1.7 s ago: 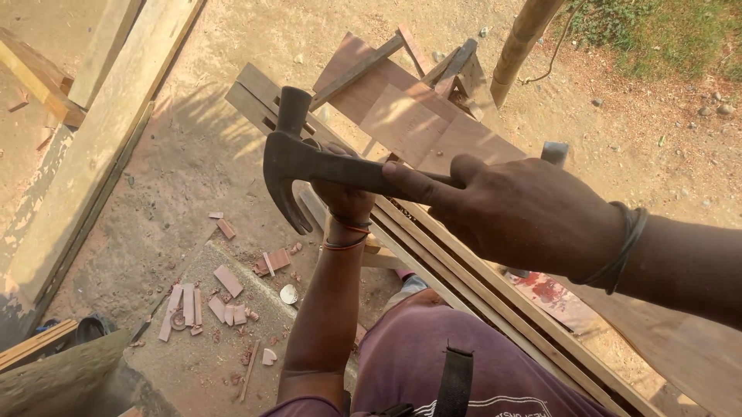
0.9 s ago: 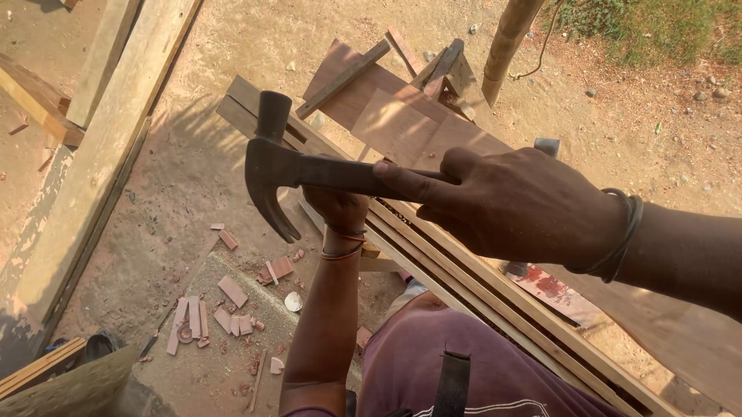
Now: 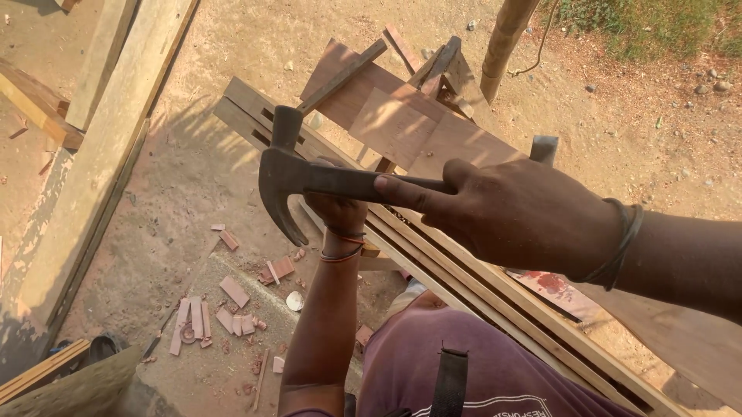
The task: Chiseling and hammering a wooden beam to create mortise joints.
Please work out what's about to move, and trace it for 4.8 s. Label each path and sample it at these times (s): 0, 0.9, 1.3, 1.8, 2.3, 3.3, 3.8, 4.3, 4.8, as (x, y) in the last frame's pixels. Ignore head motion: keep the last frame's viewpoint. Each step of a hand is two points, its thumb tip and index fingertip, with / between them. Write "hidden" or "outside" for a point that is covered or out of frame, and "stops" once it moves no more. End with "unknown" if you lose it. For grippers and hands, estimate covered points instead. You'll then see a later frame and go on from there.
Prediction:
claw hammer: (357, 184) (386, 174) (492, 177) (473, 256) (468, 279) (475, 271) (457, 262) (462, 257) (454, 268)
narrow chisel with round handle: hidden (351, 192) (354, 220) (307, 176) (303, 175) (343, 243) (340, 225) (294, 193) (293, 183)
bundle of mortised wooden beams: (441, 261) (441, 261) (441, 261) (441, 261) (441, 261) (432, 253) (426, 246) (430, 242) (415, 251)
left hand: (349, 165)/(347, 166) (333, 182)/(339, 163) (364, 219)/(361, 196) (282, 176)/(309, 168) (272, 147)/(296, 149) (361, 237)/(377, 204) (348, 223)/(349, 182) (312, 192)/(306, 182) (322, 219)/(340, 149)
right hand: (420, 231)/(373, 173) (458, 230)/(423, 171) (516, 234)/(520, 186) (502, 295)/(501, 251) (508, 313)/(502, 282) (497, 301)/(502, 261) (474, 313)/(495, 248) (472, 336)/(499, 250) (467, 330)/(492, 259)

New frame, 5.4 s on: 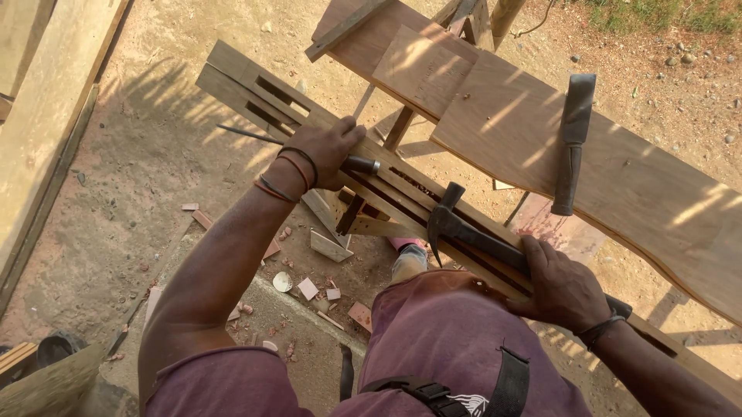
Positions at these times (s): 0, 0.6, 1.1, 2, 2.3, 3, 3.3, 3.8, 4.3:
claw hammer: (487, 244) (467, 251) (468, 250) (481, 266) (483, 264) (487, 265) (484, 264) (493, 179) (391, 161)
narrow chisel with round handle: (313, 153) (286, 190) (277, 197) (279, 193) (279, 191) (281, 190) (296, 178) (296, 193) hidden
bundle of mortised wooden beams: (441, 232) (425, 238) (433, 258) stops
left hand: (338, 183)/(359, 129) (323, 199)/(325, 156) (242, 157)/(256, 170) (257, 154)/(271, 161) (257, 154)/(275, 163) (261, 155)/(281, 170) (302, 144)/(308, 158) (295, 153)/(301, 164) (341, 155)/(351, 162)
right hand: (502, 301)/(523, 235) (494, 316)/(502, 240) (507, 280)/(505, 238) (517, 287)/(523, 264) (520, 284)/(528, 263) (523, 284)/(530, 263) (528, 282)/(527, 258) (540, 217)/(551, 190) (472, 192)/(483, 148)

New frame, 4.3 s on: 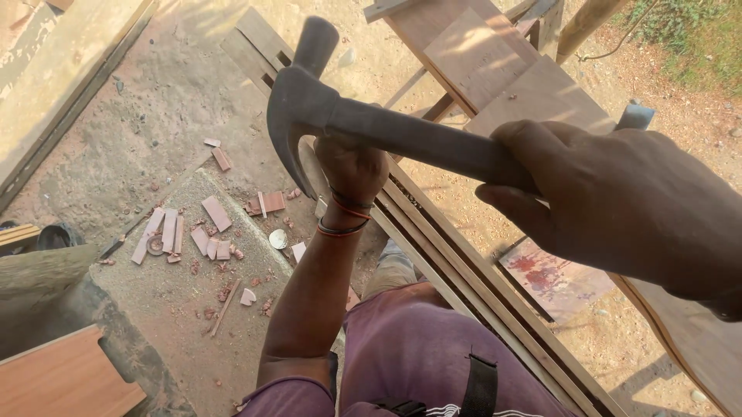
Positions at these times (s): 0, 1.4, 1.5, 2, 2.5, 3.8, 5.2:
claw hammer: (417, 139) (422, 163) (411, 155) (419, 161) (422, 163) (435, 176) (475, 286)
narrow chisel with round handle: hidden hidden hidden hidden hidden (360, 180) (306, 110)
left hand: (369, 122)/(377, 133) (369, 114)/(358, 122) (370, 118)/(359, 119) (372, 119)/(364, 128) (377, 117)/(369, 127) (390, 149)/(386, 153) (259, 71)/(300, 84)
right hand: (490, 195)/(516, 154) (483, 226)/(506, 182) (487, 228)/(508, 175) (482, 227)/(493, 179) (487, 229)/(493, 187) (487, 237)/(500, 200) (499, 326)/(507, 295)

